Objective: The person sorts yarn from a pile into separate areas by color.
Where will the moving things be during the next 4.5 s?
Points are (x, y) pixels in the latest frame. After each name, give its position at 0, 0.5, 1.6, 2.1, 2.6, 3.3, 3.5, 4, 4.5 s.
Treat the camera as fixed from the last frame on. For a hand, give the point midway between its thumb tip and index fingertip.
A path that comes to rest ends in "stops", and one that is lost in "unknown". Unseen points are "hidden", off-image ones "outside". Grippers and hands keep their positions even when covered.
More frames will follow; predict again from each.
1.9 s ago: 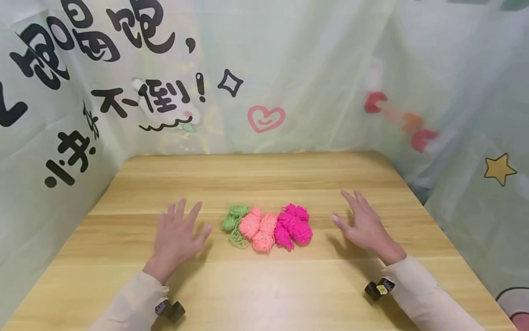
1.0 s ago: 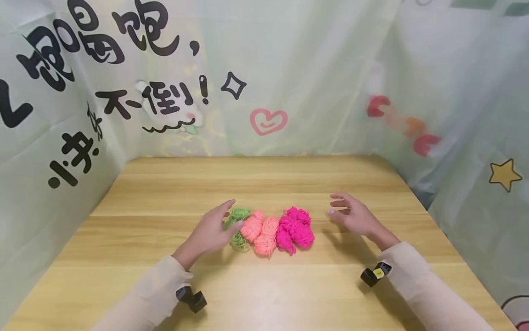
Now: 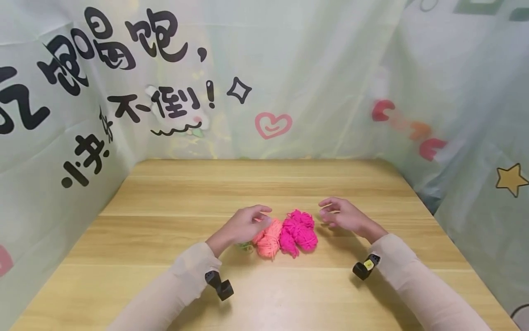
small magenta yarn bundle: (301, 218) (301, 218) (301, 215) (302, 214) (305, 212) (312, 206) (315, 204) (320, 199) (322, 196)
left hand: (277, 216) (288, 219) (300, 225) (304, 229) (307, 231) (304, 217) (305, 216) stops
right hand: (325, 210) (319, 211) (305, 215) (307, 216) (309, 211) (314, 205) (316, 203) (322, 197) (325, 194)

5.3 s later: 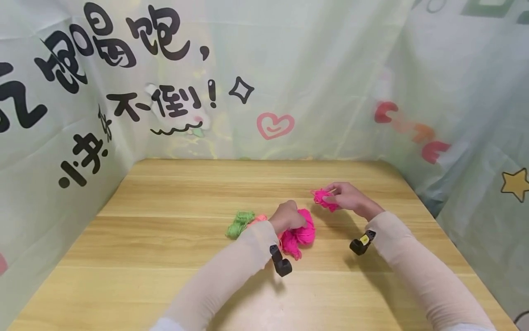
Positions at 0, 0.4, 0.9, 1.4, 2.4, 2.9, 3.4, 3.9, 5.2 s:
small magenta yarn bundle: (326, 200) (330, 197) (336, 196) (342, 193) (355, 195) (361, 196) (365, 200) (366, 202) (367, 204)
large magenta yarn ball: (305, 227) (310, 222) (311, 219) (312, 219) (314, 219) (315, 219) (317, 219) (323, 219) (333, 219)
left hand: (306, 223) (313, 222) (312, 212) (313, 212) (315, 213) (316, 213) (319, 213) (325, 213) (335, 213)
right hand: (328, 197) (332, 194) (338, 194) (347, 191) (359, 192) (365, 194) (370, 196) (372, 200) (377, 197)

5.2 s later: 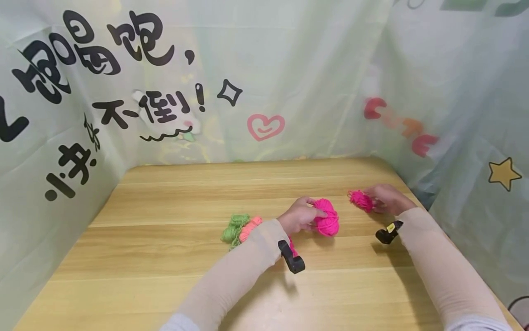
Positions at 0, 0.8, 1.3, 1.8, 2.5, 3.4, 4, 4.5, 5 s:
large magenta yarn ball: (326, 218) (335, 214) (335, 210) (339, 206) (339, 203) (349, 202) (350, 205) stops
left hand: (329, 212) (335, 211) (336, 206) (343, 203) (342, 199) (346, 199) (347, 200) (347, 204) (346, 199)
right hand: (370, 193) (365, 196) stops

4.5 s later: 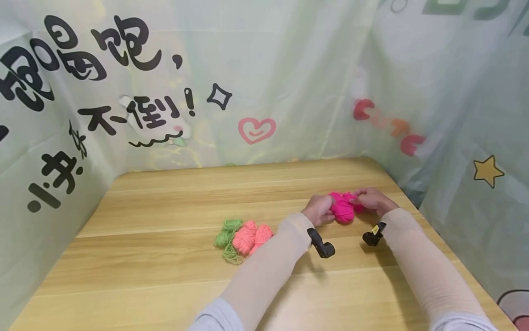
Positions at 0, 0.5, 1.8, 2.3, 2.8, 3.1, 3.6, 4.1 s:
left hand: (339, 205) (338, 200) (296, 192) (281, 198) (268, 207) (261, 210) (256, 216) (253, 219)
right hand: (356, 201) (357, 199) (346, 178) (329, 184) (316, 193) (310, 200) (301, 214) (289, 227)

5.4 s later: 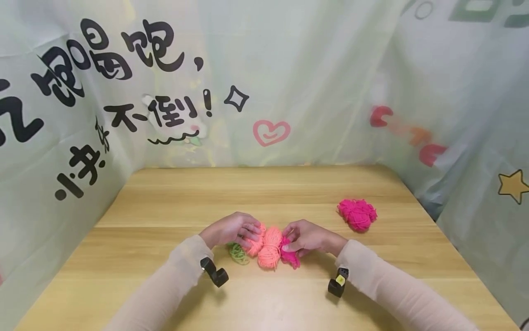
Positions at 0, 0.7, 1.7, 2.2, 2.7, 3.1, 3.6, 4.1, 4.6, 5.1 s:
small magenta yarn bundle: (289, 253) (290, 251) (295, 241) (301, 236) (308, 231) (312, 227) (319, 223) (323, 219) (330, 218) (338, 216)
left hand: (262, 224) (263, 225) (266, 225) (264, 220) (260, 228) (260, 234) (261, 234) (258, 236) stops
right hand: (287, 244) (289, 244) (293, 236) (299, 230) (306, 225) (311, 222) (317, 218) (322, 215) (329, 214) (336, 212)

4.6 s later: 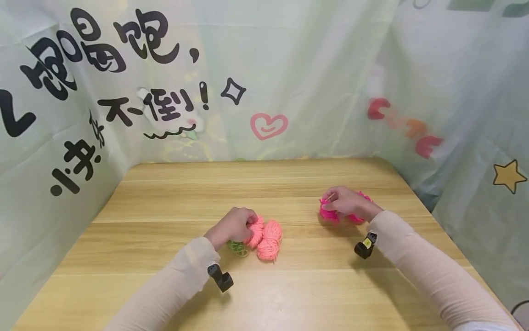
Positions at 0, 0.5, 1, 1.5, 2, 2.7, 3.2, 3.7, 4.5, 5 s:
small magenta yarn bundle: (328, 211) (336, 208) (337, 209) (338, 207) (340, 205) stops
left hand: (257, 230) (257, 230) (258, 230) (258, 230) (258, 230) (258, 230) (258, 227) (257, 218) (256, 212) (256, 218)
right hand: (327, 206) (334, 204) (335, 207) (336, 204) (340, 201) (342, 198) (343, 190) (333, 185) (306, 208) (293, 227)

